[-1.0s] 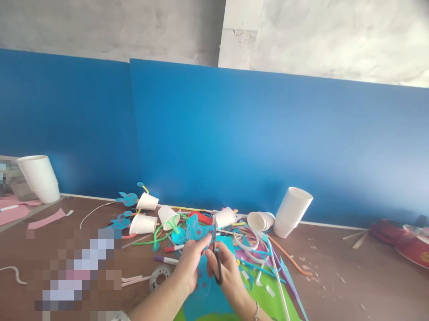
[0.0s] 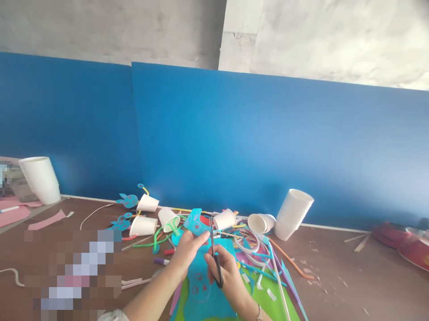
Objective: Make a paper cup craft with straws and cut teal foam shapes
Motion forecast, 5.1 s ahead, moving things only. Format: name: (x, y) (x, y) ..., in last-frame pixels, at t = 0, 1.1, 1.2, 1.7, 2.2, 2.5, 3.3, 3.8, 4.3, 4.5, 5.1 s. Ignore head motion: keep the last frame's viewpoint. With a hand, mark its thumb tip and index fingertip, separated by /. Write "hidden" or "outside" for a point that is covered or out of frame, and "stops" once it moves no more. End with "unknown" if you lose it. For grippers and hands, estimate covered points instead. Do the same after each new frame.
teal foam piece with drawn bunny face: (197, 225) (198, 224) (198, 223) (201, 223) (206, 221) (207, 222) (209, 223) (211, 224) stops
left hand: (211, 230)/(210, 236) (209, 234)/(204, 240) (209, 233)/(205, 240) (212, 235)/(209, 240) (211, 233)/(210, 239) (212, 236)/(213, 241) stops

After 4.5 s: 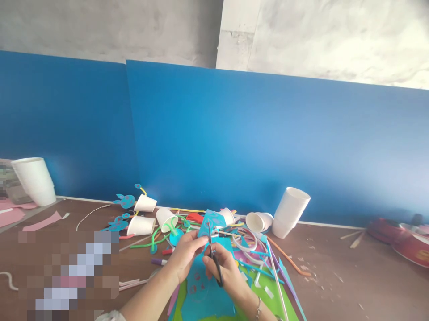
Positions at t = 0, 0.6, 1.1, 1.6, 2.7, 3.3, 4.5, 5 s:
teal foam piece with drawn bunny face: (210, 224) (211, 225) (212, 227) (214, 226) (215, 232) (215, 236) (214, 240) (213, 241)
right hand: (202, 257)/(206, 258) (203, 255)/(207, 260) (201, 259)/(206, 261) (202, 256)/(204, 256) (201, 256)/(204, 259) (201, 258)/(205, 262) (203, 258)/(205, 249) (204, 256)/(207, 247)

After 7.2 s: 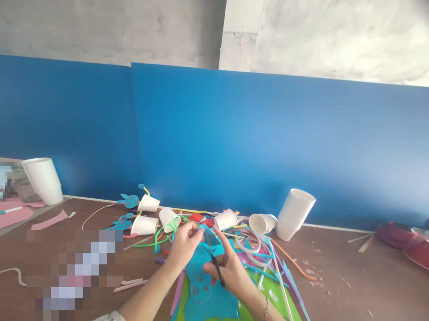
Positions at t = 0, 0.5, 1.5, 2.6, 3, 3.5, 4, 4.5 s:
black-handled scissors: (212, 256) (216, 252) (217, 253) (217, 254) (216, 254) (219, 255) (226, 242) (217, 250)
teal foam piece with drawn bunny face: (209, 236) (213, 239) (213, 239) (212, 242) (210, 245) (206, 249) (211, 244) (203, 228)
left hand: (205, 230)/(201, 236) (210, 238)/(207, 243) (209, 239)/(204, 244) (208, 240)/(203, 245) (207, 241)/(201, 244) (205, 242)/(200, 247) (210, 269)/(211, 260) (203, 228)/(204, 229)
right hand: (203, 262)/(213, 232) (209, 256)/(215, 228) (210, 257)/(213, 230) (210, 258)/(212, 232) (209, 261)/(211, 235) (209, 261)/(217, 264) (218, 241)/(224, 259) (208, 253)/(208, 252)

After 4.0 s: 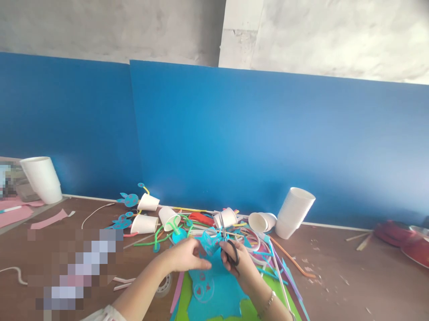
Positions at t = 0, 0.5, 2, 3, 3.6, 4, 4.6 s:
black-handled scissors: (226, 241) (217, 248) stops
teal foam piece with drawn bunny face: (210, 243) (203, 227) (206, 234) (207, 234) (205, 234) stops
left hand: (210, 267)/(210, 258) (202, 226)/(203, 227) (210, 235)/(208, 237) (210, 235)/(208, 238) (212, 234)/(214, 232) (213, 237)/(213, 239) (211, 238)/(212, 237)
right hand: (218, 239)/(224, 257) (208, 251)/(208, 251) (210, 250)/(212, 259) (209, 249)/(213, 258) (209, 249)/(211, 257) (208, 252)/(210, 256) (206, 254)/(210, 258)

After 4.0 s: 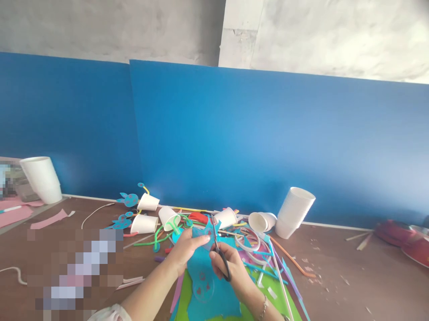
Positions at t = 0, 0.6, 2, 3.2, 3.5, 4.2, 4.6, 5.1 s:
left hand: (213, 237)/(213, 238) (211, 238)/(212, 236) (207, 233)/(204, 216) stops

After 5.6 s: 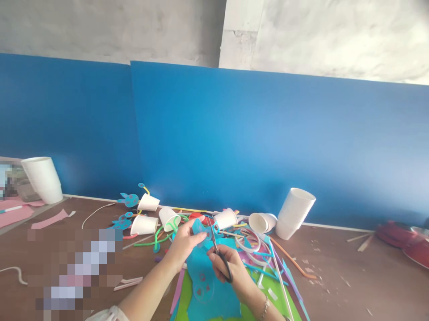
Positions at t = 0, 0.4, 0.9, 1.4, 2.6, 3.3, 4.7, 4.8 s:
teal foam piece with drawn bunny face: (200, 230) (199, 229) (202, 230) (201, 230) (201, 229) (205, 229) (209, 228) (209, 228)
left hand: (210, 232)/(207, 216) (208, 232)/(203, 213) (213, 236)/(207, 242) (211, 236)/(203, 243) (211, 239)/(211, 237) (214, 238)/(217, 233) stops
right hand: (208, 252)/(208, 259) (206, 255)/(208, 260) (208, 252)/(207, 256) (207, 256)/(207, 259) (206, 258)/(209, 262) (209, 254)/(211, 236) stops

